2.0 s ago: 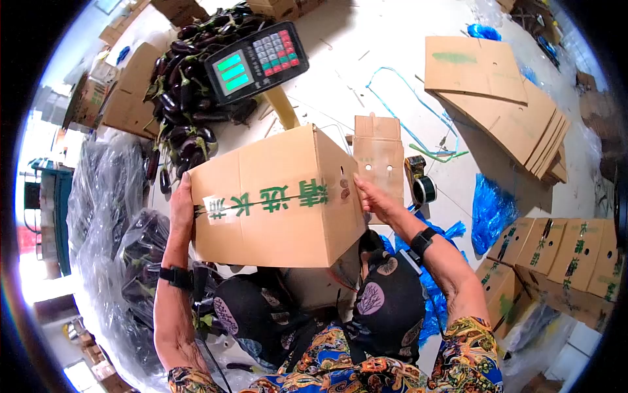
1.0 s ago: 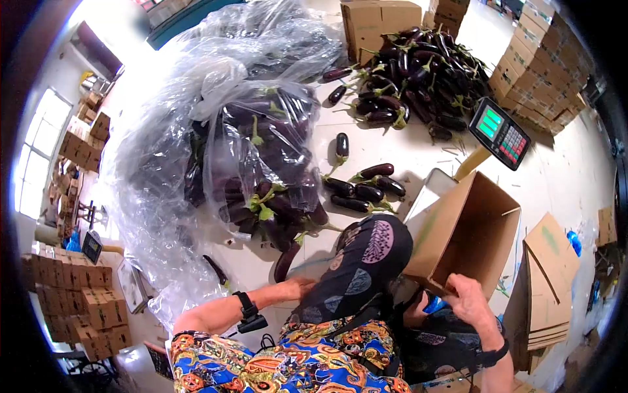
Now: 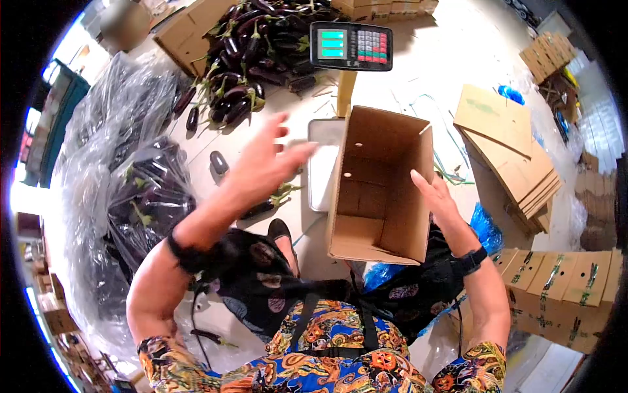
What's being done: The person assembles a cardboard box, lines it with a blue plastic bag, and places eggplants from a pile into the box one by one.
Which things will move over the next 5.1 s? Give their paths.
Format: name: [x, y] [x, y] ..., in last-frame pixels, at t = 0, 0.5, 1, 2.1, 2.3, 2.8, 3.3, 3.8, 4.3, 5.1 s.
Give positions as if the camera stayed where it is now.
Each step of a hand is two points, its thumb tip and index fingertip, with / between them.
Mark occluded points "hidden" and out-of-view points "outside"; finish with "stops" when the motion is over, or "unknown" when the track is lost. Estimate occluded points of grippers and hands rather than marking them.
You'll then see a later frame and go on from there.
cardboard box with green print: [381, 187] [361, 176] [367, 191] [411, 187] [401, 188] [399, 185] [365, 184] stops
blue plastic liner bag: [385, 273] [385, 273] [385, 273] [385, 273] [406, 269] [423, 270] [480, 240] [441, 199] [422, 179] [424, 206]
left hand: [303, 146]/[286, 123] [301, 151]/[302, 154] [318, 182]/[323, 180] [372, 254]/[389, 230] [371, 270]/[388, 256] [404, 261]/[398, 251] [456, 211]/[460, 184] [424, 160]/[416, 162] [347, 136]/[347, 136] [374, 158]/[369, 143]
right hand: [415, 174]/[420, 171] [420, 179]/[411, 181] [398, 183]/[395, 187] [422, 286]/[429, 288] [435, 279]/[438, 277] [453, 271]/[459, 267] [492, 213]/[491, 208] [488, 204]/[481, 177] [489, 204]/[493, 197] [461, 219]/[457, 206]

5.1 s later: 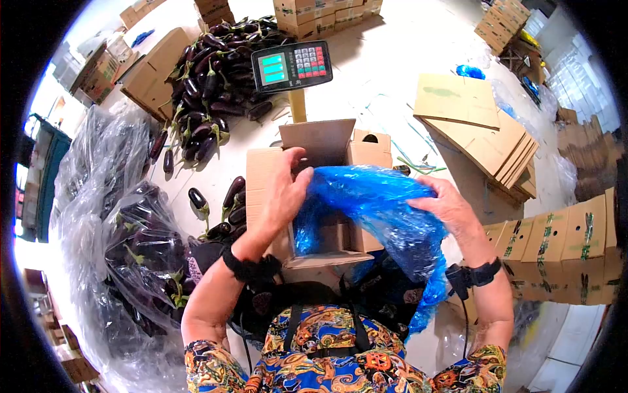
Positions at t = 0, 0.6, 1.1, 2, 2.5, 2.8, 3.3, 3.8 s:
blue plastic liner bag: [371, 201] [338, 211] [326, 220] [312, 230] [306, 239] [342, 226] [337, 248] [320, 251]
left hand: [309, 168]/[303, 155] [328, 204]/[335, 200] [317, 207]/[323, 196] [300, 205]/[305, 203] [281, 207]/[289, 202] [282, 210]/[287, 206] [237, 184]/[247, 184] [236, 177]/[243, 177]
right hand: [406, 206]/[403, 194] [367, 219]/[356, 201] [348, 213]/[347, 212] [333, 274]/[333, 261] [351, 206]/[347, 202] [431, 188]/[423, 179] [451, 205]/[457, 191] [349, 289]/[351, 269]

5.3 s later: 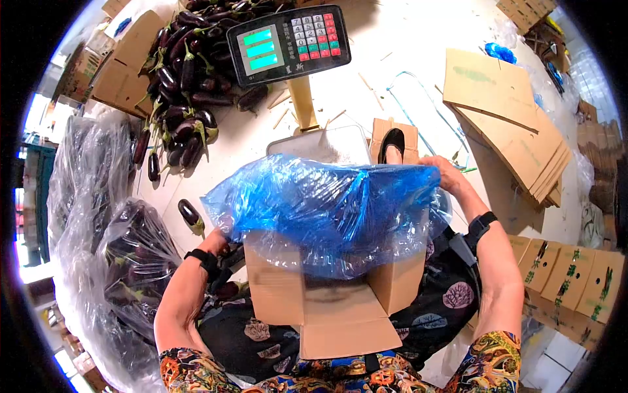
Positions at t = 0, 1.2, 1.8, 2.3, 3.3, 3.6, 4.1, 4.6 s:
cardboard box with green print: [334, 260] [331, 272] [331, 272] [334, 248] [324, 246] [326, 258] [364, 224] [305, 253]
blue plastic liner bag: [334, 208] [332, 225] [330, 311] [335, 262] [319, 253] [322, 262] [361, 219] [337, 230]
left hand: [249, 218]/[250, 215] [227, 262]/[225, 235] [282, 324]/[287, 321] [301, 346]/[308, 337] [254, 285]/[258, 262] [254, 296]/[262, 275] [246, 295]/[251, 273] [205, 327]/[196, 322]
right hand: [416, 172]/[419, 174] [331, 238]/[325, 232] [433, 368]/[435, 360] [392, 330]/[386, 321] [402, 269]/[423, 230] [420, 267]/[420, 258] [432, 245]/[431, 242] [340, 259]/[332, 248]

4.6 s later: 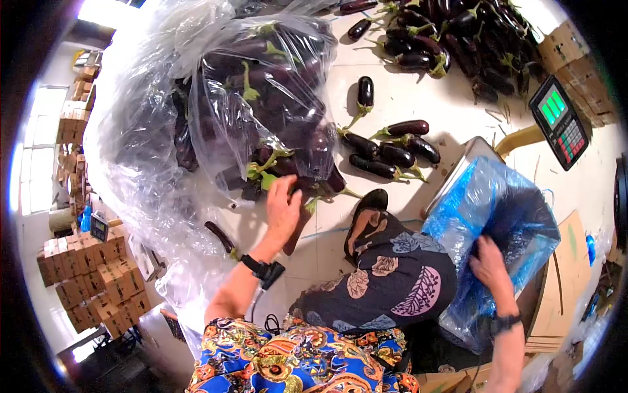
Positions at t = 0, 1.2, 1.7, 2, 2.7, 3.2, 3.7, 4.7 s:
long reddish-purple eggplant: hidden [334, 163] [345, 140] [345, 140] [361, 136] [371, 126] [356, 135] [509, 253]
stubby dark eggplant: hidden [308, 148] [346, 182] stops
left hand: [299, 193]/[295, 181] [312, 167]/[290, 139] [269, 160]/[264, 150] [295, 182]/[295, 174] [363, 140]/[349, 115] [353, 129]/[348, 89] [360, 135]/[355, 99] [428, 156]/[428, 153]
right hand: [473, 259]/[474, 247] [463, 248]/[456, 246] [464, 253]/[463, 246] [464, 255]/[462, 251] [455, 248]/[453, 245] [460, 256]/[459, 252] [476, 256]/[479, 253] [511, 247]/[501, 239]

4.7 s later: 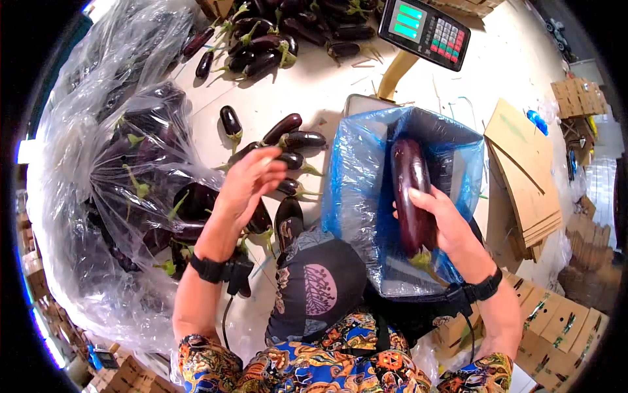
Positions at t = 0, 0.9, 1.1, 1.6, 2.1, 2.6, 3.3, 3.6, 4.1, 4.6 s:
large glossy purple eggplant: [194, 231] [198, 228] [202, 236] [166, 245] [352, 119] [456, 177] [439, 194] [405, 188] hidden hidden
left hand: [271, 161]/[279, 155] [213, 222]/[207, 233] [211, 238]/[212, 232] [166, 270]/[201, 230] [360, 231]/[324, 113] [304, 187]/[306, 167] [272, 240]/[275, 235] [279, 244]/[282, 239] [276, 252]/[276, 247] [249, 268]/[247, 266]
right hand: [412, 191]/[403, 187] [387, 194]/[382, 192] [391, 198]/[389, 194] [386, 200]/[381, 192] [409, 91]/[336, 104] [476, 169]/[431, 165] [430, 177]/[427, 186] [395, 179]/[415, 178] [397, 183]/[417, 177] [403, 210]/[410, 201]

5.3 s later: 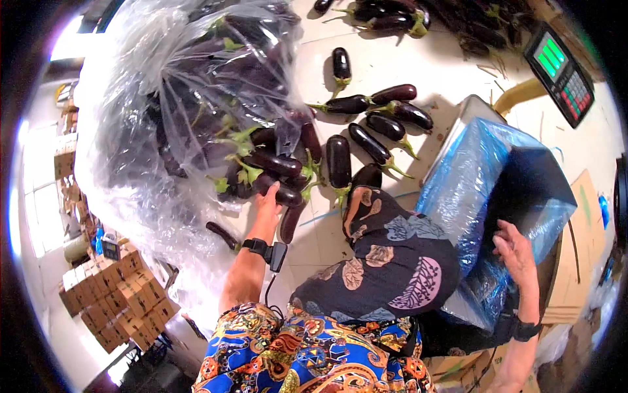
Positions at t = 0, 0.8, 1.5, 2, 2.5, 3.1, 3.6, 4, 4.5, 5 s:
thick dark eggplant: [279, 191] [571, 293] [482, 254] hidden hidden hidden hidden hidden hidden hidden
plump purple eggplant with long stem: [273, 163] [273, 163] [273, 163] [273, 163] [288, 179] [522, 249] hidden hidden hidden hidden
dark tapered eggplant: hidden hidden hidden hidden hidden hidden [373, 106] [336, 123] [336, 123] hidden
curved purple eggplant: hidden hidden hidden hidden hidden [363, 175] [374, 182] [374, 182] [354, 151] [373, 158]
left hand: [278, 184]/[271, 188] [561, 280]/[557, 197] [296, 194]/[296, 187] [287, 191]/[273, 185] [282, 178]/[271, 172] [364, 162]/[359, 137] [382, 119]/[373, 95] [359, 170]/[358, 147] [329, 130]/[364, 138] [340, 127]/[383, 134]
right hand: [497, 239]/[499, 224] [595, 254]/[580, 210] [487, 221]/[495, 224] [490, 233]/[499, 225] [485, 232]/[498, 220] [555, 238]/[558, 207] [524, 183]/[515, 166] [505, 229]/[500, 219] [507, 232]/[500, 222] [512, 235]/[505, 223]

